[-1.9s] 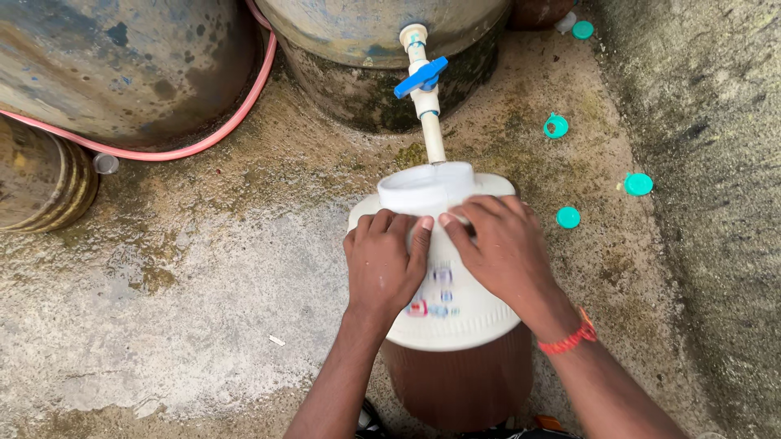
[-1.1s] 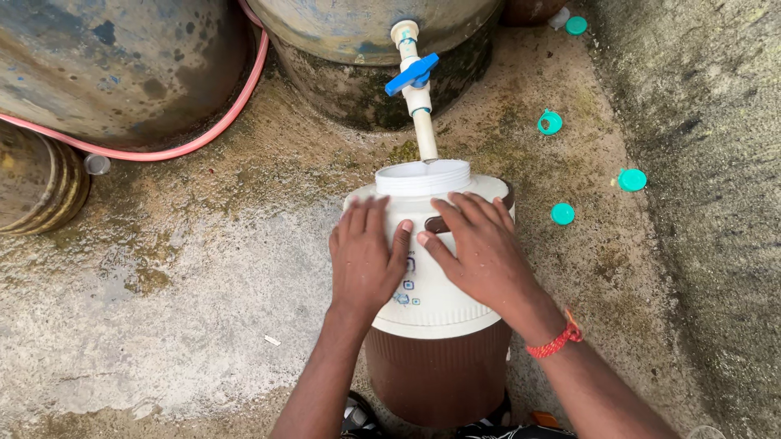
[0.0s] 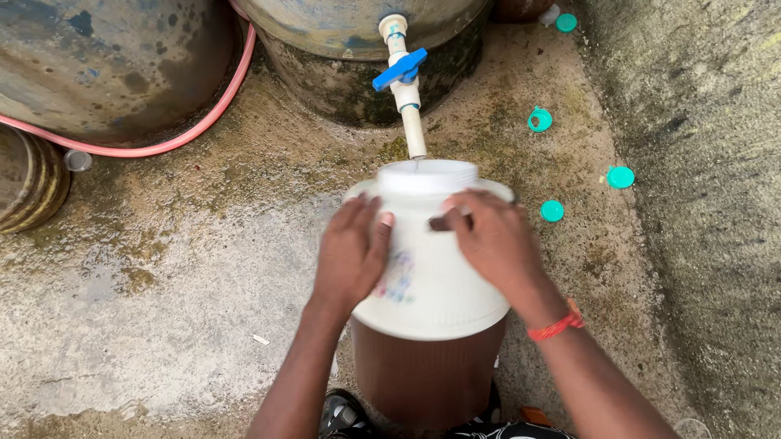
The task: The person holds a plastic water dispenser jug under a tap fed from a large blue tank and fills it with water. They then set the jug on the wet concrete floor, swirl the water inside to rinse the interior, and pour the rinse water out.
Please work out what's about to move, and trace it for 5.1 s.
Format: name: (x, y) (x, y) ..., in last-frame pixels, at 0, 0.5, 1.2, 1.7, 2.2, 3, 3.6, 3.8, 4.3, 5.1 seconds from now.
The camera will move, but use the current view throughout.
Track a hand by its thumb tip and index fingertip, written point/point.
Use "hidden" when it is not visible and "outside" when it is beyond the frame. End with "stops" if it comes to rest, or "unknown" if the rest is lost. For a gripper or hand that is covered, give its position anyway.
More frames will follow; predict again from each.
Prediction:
white and brown plastic water jug: (428, 293) (405, 299) (438, 298) (428, 302) (421, 293) (422, 288) (425, 302) (419, 295) (426, 301) (440, 297)
left hand: (386, 217)/(373, 200) (374, 218)/(360, 197) (431, 262)/(417, 243) (419, 244)/(400, 218) (404, 231)/(384, 199) (407, 253)/(378, 196) (419, 271)/(386, 259) (382, 235)/(366, 232) (429, 244)/(402, 201) (430, 233)/(392, 198)
right hand: (455, 211)/(455, 206) (398, 244)/(414, 223) (446, 260)/(478, 249) (425, 237)/(453, 228) (415, 232)/(434, 193) (414, 236)/(439, 192) (428, 238)/(443, 219) (415, 230)/(423, 207) (442, 233)/(446, 179) (470, 212)/(472, 185)

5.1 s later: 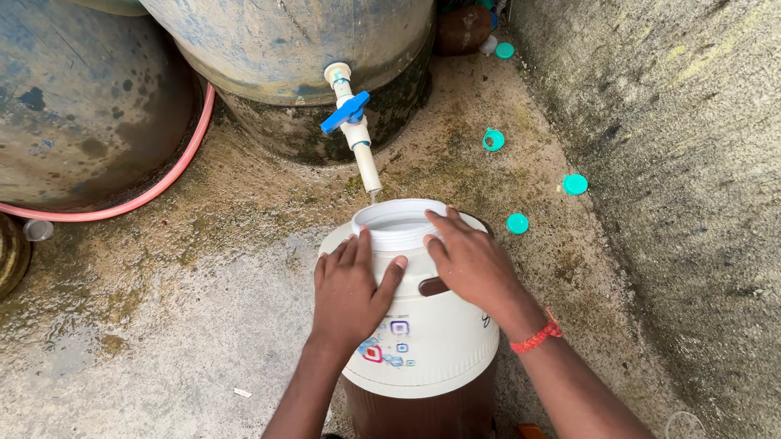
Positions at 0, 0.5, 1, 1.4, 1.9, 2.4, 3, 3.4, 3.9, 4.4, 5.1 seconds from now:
white and brown plastic water jug: (412, 324) (384, 327) (398, 322) (410, 327) (406, 328) (407, 324) (404, 306) (408, 302) (399, 298) (391, 292) (396, 306)
left hand: (395, 262)/(357, 232) (330, 255)/(309, 241) (363, 248)/(336, 228) (389, 276)/(360, 253) (362, 261)/(348, 270) (343, 232)/(333, 245) (377, 111)/(353, 98) (372, 104)/(350, 104) (396, 111)/(354, 108) (396, 128)/(350, 111) (394, 133)/(350, 72)
right hand: (430, 237)/(430, 211) (367, 264)/(367, 243) (380, 250)/(398, 225) (415, 240)/(438, 257) (400, 264)/(417, 251) (386, 293)/(412, 229) (380, 301)/(412, 237) (381, 304)/(417, 239) (373, 312)/(402, 242) (371, 313)/(405, 242) (372, 303)/(402, 234)

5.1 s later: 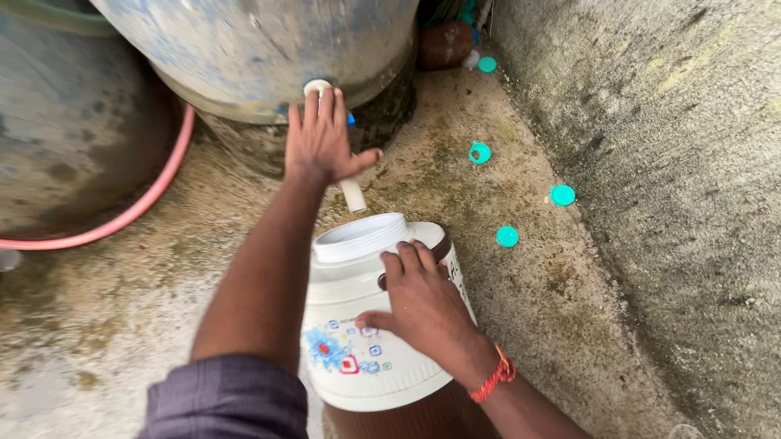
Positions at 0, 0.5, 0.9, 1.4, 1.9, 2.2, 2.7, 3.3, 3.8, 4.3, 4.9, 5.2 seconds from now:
white and brown plastic water jug: (386, 329) (367, 344) (373, 352) (384, 334) (387, 334) (388, 336) (407, 351) (398, 344) (348, 306) (353, 316) (378, 325) (367, 321)
left hand: (379, 150)/(332, 89) (321, 307)/(277, 292) (310, 301)/(281, 309) (365, 321)/(313, 305) (360, 328)/(320, 311) (341, 318)/(302, 316) (377, 338)/(317, 336) (357, 350)/(310, 345) (320, 330)/(242, 333) (330, 342)/(251, 347) (349, 353)/(270, 334) (337, 344)/(260, 331)
right hand: (360, 327)/(389, 253) (335, 355)/(358, 285) (369, 412)/(382, 343) (394, 371)/(405, 322) (398, 337)/(430, 287) (399, 323)/(452, 277) (422, 315)/(490, 273) (436, 323)/(488, 269) (396, 303)/(429, 243) (396, 307)/(440, 244) (414, 333)/(472, 281) (401, 323)/(459, 266)

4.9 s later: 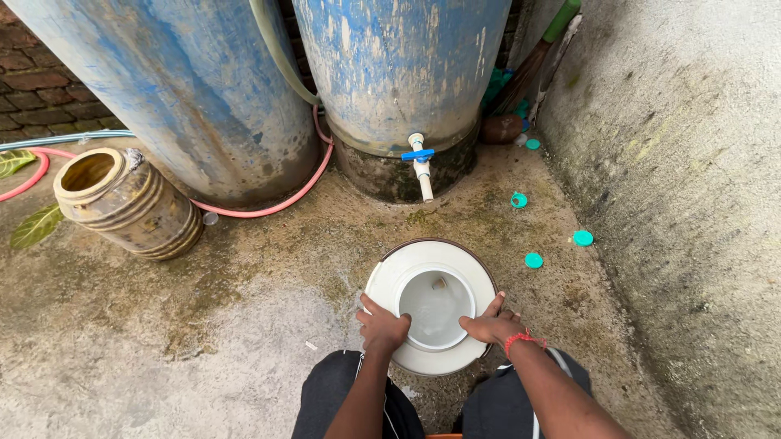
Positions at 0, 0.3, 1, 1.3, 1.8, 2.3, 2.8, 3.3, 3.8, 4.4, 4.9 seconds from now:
white and brown plastic water jug: (431, 306) (424, 301) (429, 315) (428, 297) (427, 314) (424, 294) (430, 296) (419, 304) (396, 281) (393, 275) (379, 259)
left hand: (408, 319)/(357, 295) (400, 312)/(351, 293) (425, 339)/(377, 291) (399, 288)/(365, 248) (403, 330)/(373, 286) (391, 290)/(378, 254) (402, 292)/(396, 260) (390, 312)/(381, 279) (364, 278)/(354, 253) (371, 270)/(351, 248) (329, 225)/(324, 222)
right hand: (456, 317)/(506, 291) (448, 305)/(497, 277) (464, 336)/(490, 317) (452, 310)/(479, 287) (467, 328)/(497, 286) (456, 304)/(484, 274) (452, 295)/(469, 258) (444, 285)/(460, 248) (426, 289)/(441, 251) (408, 277)/(426, 239) (369, 226)/(388, 195)

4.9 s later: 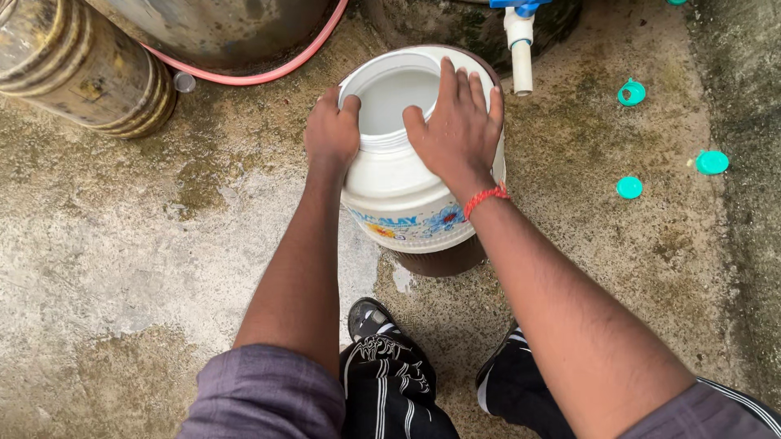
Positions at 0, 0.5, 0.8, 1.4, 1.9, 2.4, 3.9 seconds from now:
white and brown plastic water jug: (422, 161) (437, 178) (480, 214) (495, 227) (434, 177) (471, 213) (489, 201)
left hand: (351, 101)/(343, 94) (394, 158)/(359, 130) (461, 230)/(427, 178) (485, 259)/(459, 193) (417, 202)/(367, 162) (438, 244)/(410, 181) (433, 200)/(422, 192)
right hand: (415, 110)/(451, 58) (460, 172)/(487, 117) (519, 234)/(556, 181) (540, 243)/(589, 203) (451, 176)/(480, 122) (492, 231)/(540, 186) (528, 231)/(556, 208)

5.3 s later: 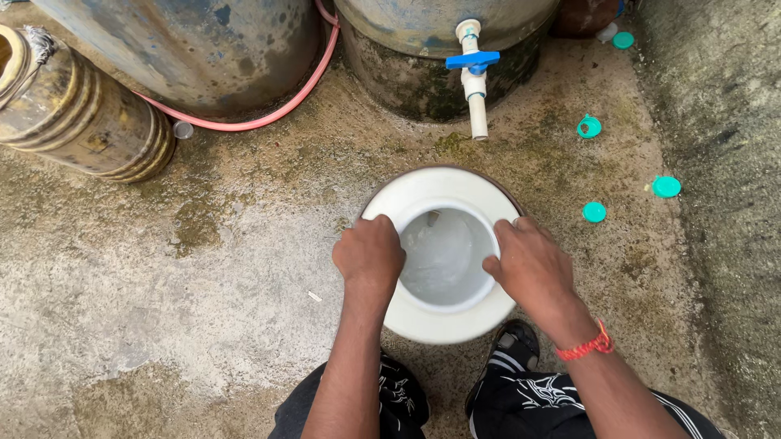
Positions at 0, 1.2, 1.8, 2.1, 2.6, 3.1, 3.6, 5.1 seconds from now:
white and brown plastic water jug: (443, 254) (389, 226) (420, 219) (408, 220) (406, 220) (453, 225) (409, 217) (428, 208)
left hand: (388, 248)/(383, 242) (352, 237)/(353, 241) (386, 222)/(378, 222) (371, 227)/(371, 229) (375, 225)/(367, 226) (463, 239)/(443, 234) (376, 220)/(367, 223) (405, 213)/(387, 210)
right hand: (487, 265)/(502, 242) (447, 239)/(470, 203) (459, 234)/(493, 188) (461, 225)/(498, 181) (459, 231)/(495, 185) (475, 225)/(523, 182) (464, 226)/(503, 185) (475, 228)/(503, 186)

